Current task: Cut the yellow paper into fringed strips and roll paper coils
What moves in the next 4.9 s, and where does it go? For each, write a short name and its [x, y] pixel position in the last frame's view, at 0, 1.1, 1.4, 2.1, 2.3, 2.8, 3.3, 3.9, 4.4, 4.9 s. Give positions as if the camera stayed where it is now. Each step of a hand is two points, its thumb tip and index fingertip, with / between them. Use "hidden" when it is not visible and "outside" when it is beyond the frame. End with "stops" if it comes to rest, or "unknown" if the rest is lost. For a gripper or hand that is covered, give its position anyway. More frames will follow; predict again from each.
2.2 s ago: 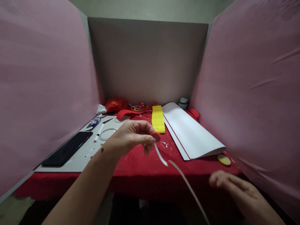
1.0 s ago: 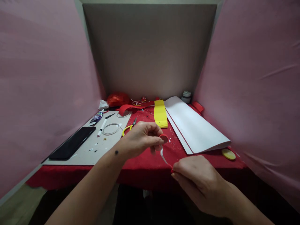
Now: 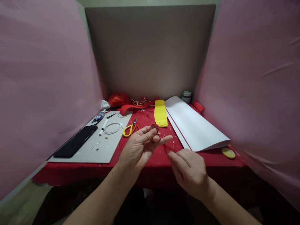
red fringed paper coil with white-backed tail: [155, 129] [160, 122] [155, 117] [152, 120] [152, 122] [153, 127] [153, 125] [154, 123] [154, 123] [154, 120]
left hand: [157, 131]/[155, 130] [163, 124]/[160, 123] [158, 119]/[155, 119] [154, 122]/[154, 123] [153, 124]/[154, 125] [153, 127]/[153, 131] [154, 126]/[154, 128] [155, 124]/[155, 125] [153, 124]/[154, 126] [155, 121]/[156, 121]
right hand: [174, 159]/[168, 156] [162, 126]/[160, 123] [159, 119]/[157, 123] [152, 118]/[154, 123] [152, 121]/[155, 126] [152, 126]/[157, 129] [153, 123]/[158, 127] [156, 123]/[157, 126] stops

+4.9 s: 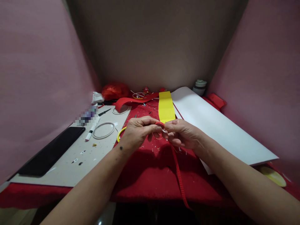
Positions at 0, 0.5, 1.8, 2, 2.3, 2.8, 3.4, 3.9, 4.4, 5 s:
red fringed paper coil with white-backed tail: [160, 126] [156, 125] [155, 130] [156, 132] [154, 132] [156, 134] [159, 130] [158, 129] [157, 131] [156, 132]
left hand: [162, 127]/[162, 127] [159, 127]/[159, 127] [157, 132]/[158, 133] [157, 133]/[158, 133] [156, 134]/[157, 134] [157, 136]/[158, 138] [160, 134]/[159, 133] [160, 132]/[161, 132] [158, 133]/[159, 135] [155, 133]/[158, 136]
right hand: [163, 127]/[163, 133] [199, 184]/[202, 187] [158, 133]/[158, 138] [160, 141]/[157, 141] [159, 141]/[158, 141] [160, 143]/[161, 143] [162, 129]/[161, 138] [161, 130]/[160, 140] [164, 136]/[159, 140] [157, 130]/[159, 139]

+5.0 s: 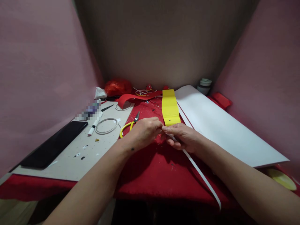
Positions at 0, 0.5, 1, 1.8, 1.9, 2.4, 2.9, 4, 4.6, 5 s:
red fringed paper coil with white-backed tail: [161, 129] [166, 125] [165, 126] [162, 131] [163, 129] [164, 127] [160, 126] [162, 132] [163, 126] [166, 125]
left hand: [159, 130]/[162, 133] [167, 125]/[166, 127] [167, 128]/[167, 130] [161, 132]/[162, 136] [162, 131]/[163, 134] [163, 128]/[164, 129] [160, 127]/[161, 128] [155, 132]/[161, 136] [163, 129]/[164, 129] [168, 127]/[166, 127]
right hand: [161, 127]/[163, 136] [170, 123]/[164, 134] [168, 126]/[165, 135] [162, 128]/[160, 137] [163, 128]/[160, 137] [167, 126]/[161, 135] [165, 132]/[166, 132] [166, 134]/[166, 137] [165, 125]/[162, 132] [169, 124]/[164, 132]

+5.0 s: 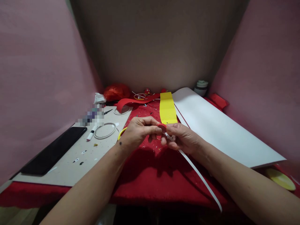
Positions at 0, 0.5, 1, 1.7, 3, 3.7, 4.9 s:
left hand: [164, 130]/[161, 130] [163, 132]/[163, 133] [160, 133]/[162, 133] [159, 133]/[160, 137] [158, 134]/[160, 136] [163, 130]/[162, 131] [162, 132]/[161, 133]
right hand: [164, 127]/[160, 135] [165, 128]/[163, 136] [162, 131]/[163, 138] [158, 131]/[159, 140] [160, 130]/[161, 139] [165, 124]/[162, 135] [164, 133]/[167, 140]

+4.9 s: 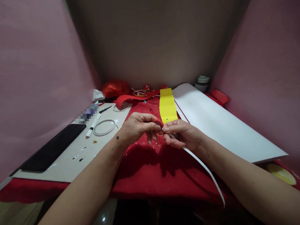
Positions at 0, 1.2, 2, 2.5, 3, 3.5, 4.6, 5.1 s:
right hand: [164, 129]/[167, 135] [161, 133]/[160, 134] [158, 125]/[161, 135] [163, 121]/[163, 130] [163, 121]/[163, 131] [162, 125]/[162, 132] [162, 126]/[165, 133] [163, 120]/[165, 131]

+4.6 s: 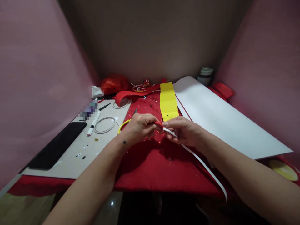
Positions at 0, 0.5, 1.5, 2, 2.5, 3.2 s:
left hand: [156, 126]/[160, 130] [163, 125]/[162, 125] [161, 126]/[161, 128] [155, 126]/[157, 131] [163, 122]/[162, 124] [162, 123]/[162, 126]
right hand: [162, 124]/[165, 131] [162, 118]/[165, 130] [162, 121]/[163, 131] [159, 122]/[162, 132] [166, 116]/[164, 129] [163, 118]/[162, 131]

